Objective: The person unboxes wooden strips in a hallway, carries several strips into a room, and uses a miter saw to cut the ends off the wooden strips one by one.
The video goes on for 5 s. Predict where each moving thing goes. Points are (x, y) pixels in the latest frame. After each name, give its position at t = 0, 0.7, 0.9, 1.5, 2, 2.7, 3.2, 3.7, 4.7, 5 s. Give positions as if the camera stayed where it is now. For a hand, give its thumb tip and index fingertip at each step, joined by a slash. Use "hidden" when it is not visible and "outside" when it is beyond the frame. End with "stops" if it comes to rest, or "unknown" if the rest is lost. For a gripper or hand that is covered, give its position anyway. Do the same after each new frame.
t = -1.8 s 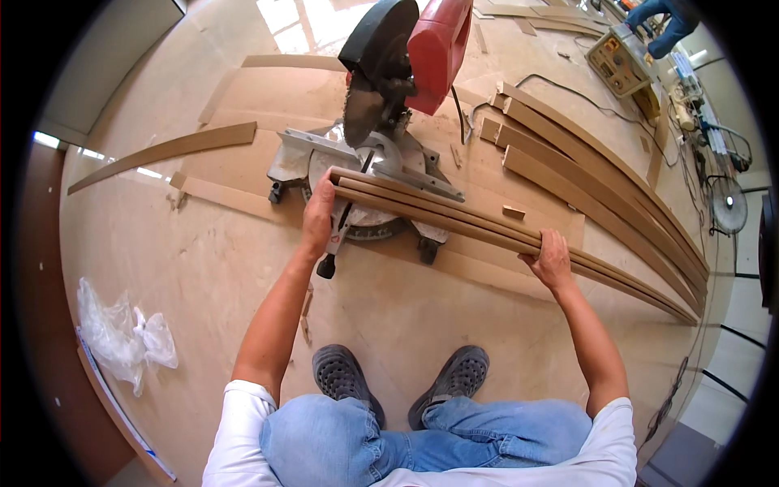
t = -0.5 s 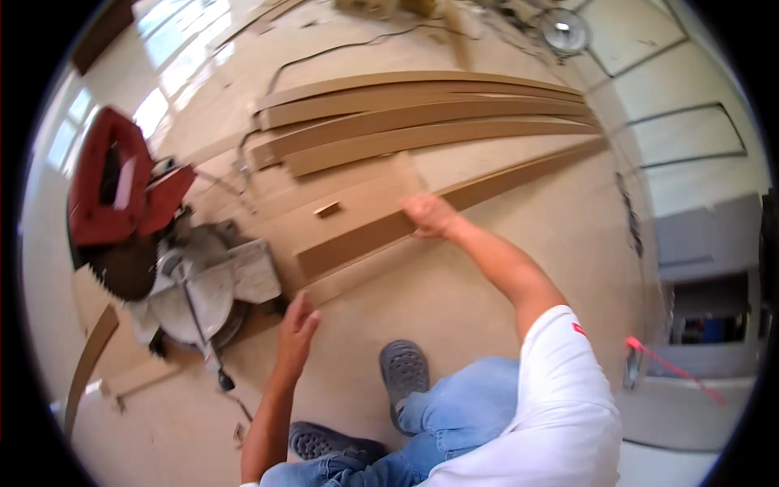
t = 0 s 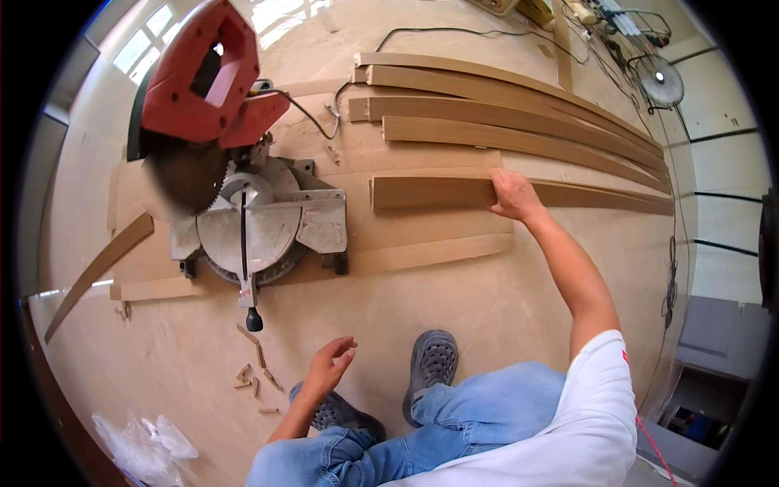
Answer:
red miter saw: (225, 140) (225, 140) (225, 140) (225, 140) (225, 140) (225, 140) (225, 140) (225, 140) (229, 157) (227, 167)
long brown wooden strip: (517, 192) (442, 193) (435, 196) (509, 200) (505, 195) (461, 210) (437, 208) (442, 207) (455, 207) (446, 206)
long brown wooden strip: (517, 192) (537, 199) stops
left hand: (352, 350)/(351, 339) (363, 348)/(363, 334) (347, 324)/(348, 308) (304, 204)/(300, 201) (307, 206)/(300, 200) (317, 209)/(309, 200) (313, 210)/(308, 200) (307, 209)/(306, 198) (234, 44)/(240, 53) (227, 79)/(226, 54)
right hand: (489, 205)/(492, 179) (375, 219)/(396, 198) (360, 212)/(380, 196) (360, 213)/(379, 198) (362, 217)/(382, 201) (370, 214)/(381, 197) (342, 213)/(345, 192) (321, 212)/(325, 195) stops

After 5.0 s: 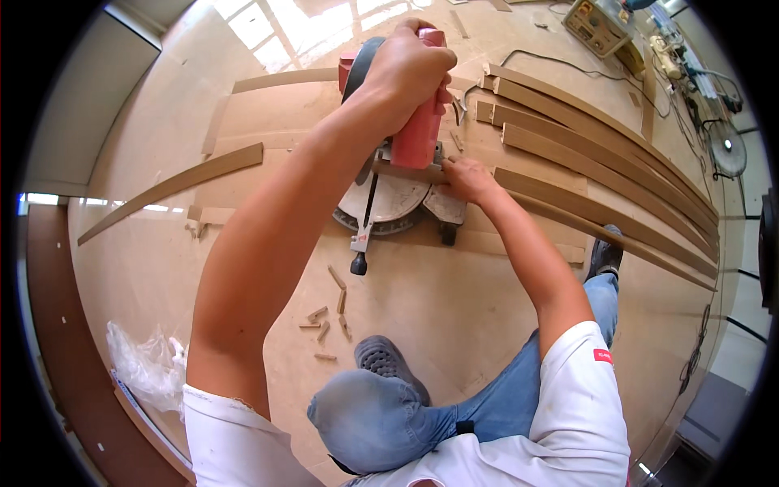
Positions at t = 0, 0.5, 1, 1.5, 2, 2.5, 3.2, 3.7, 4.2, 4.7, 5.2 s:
red miter saw: (399, 122) (399, 137) (391, 144) (388, 152) (397, 107) (402, 93) (399, 92) (407, 97) (405, 95) (405, 100) (404, 112)
long brown wooden strip: (548, 211) (550, 213) (558, 214) (564, 216) (583, 232) (595, 233) (593, 182) stops
long brown wooden strip: (590, 207) (590, 207) (590, 207) (590, 207) (590, 207) (590, 207) (597, 212) (581, 222) (553, 208) (548, 205) (545, 207)
left hand: (454, 57)/(440, 35) (449, 80)/(434, 48) (427, 170)/(411, 135) (424, 172)/(410, 136) (442, 27)/(436, 19) (444, 10)/(441, 15) (453, 9)/(450, 15) (462, 12)/(455, 22) (456, 7)/(449, 13) (459, 18)/(455, 19) (454, 31)/(452, 28)
right hand: (443, 186)/(450, 171) (446, 185)/(451, 170) (444, 185)/(448, 170) (443, 183)/(449, 167) (470, 230)/(477, 188) (526, 239)/(522, 205) (550, 202)/(552, 181) (506, 216)/(509, 191) (459, 192)/(467, 177) (445, 187)/(453, 174) (442, 186)/(453, 172)

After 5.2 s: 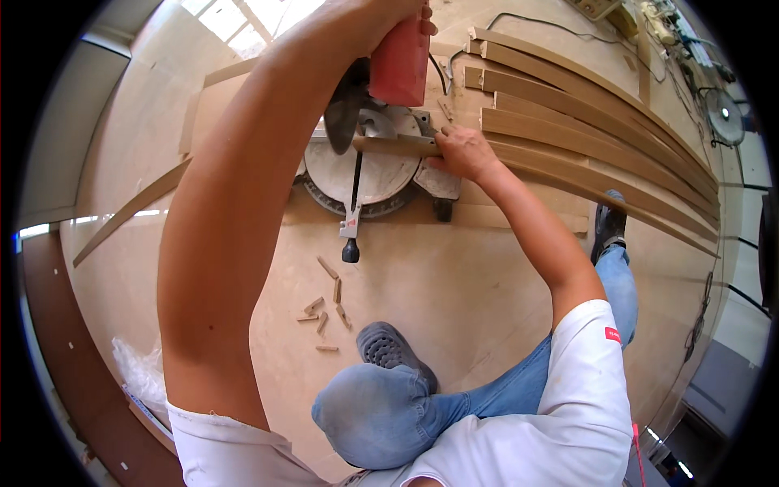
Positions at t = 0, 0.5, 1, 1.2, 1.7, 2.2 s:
red miter saw: (381, 85) (379, 124) (378, 133) (376, 140) (378, 116) (386, 84)
long brown wooden strip: (545, 178) (542, 187) (567, 188) (570, 189) (600, 201) (605, 229)
left hand: outside (422, 27)/(418, 14) (411, 137)/(385, 97) (395, 190)/(374, 154) (404, 55)/(391, 19) outside
right hand: (432, 161)/(442, 145) (430, 159)/(441, 143) (429, 160)/(442, 142) (426, 160)/(439, 144) (443, 169)/(447, 138) (521, 227)/(516, 198)

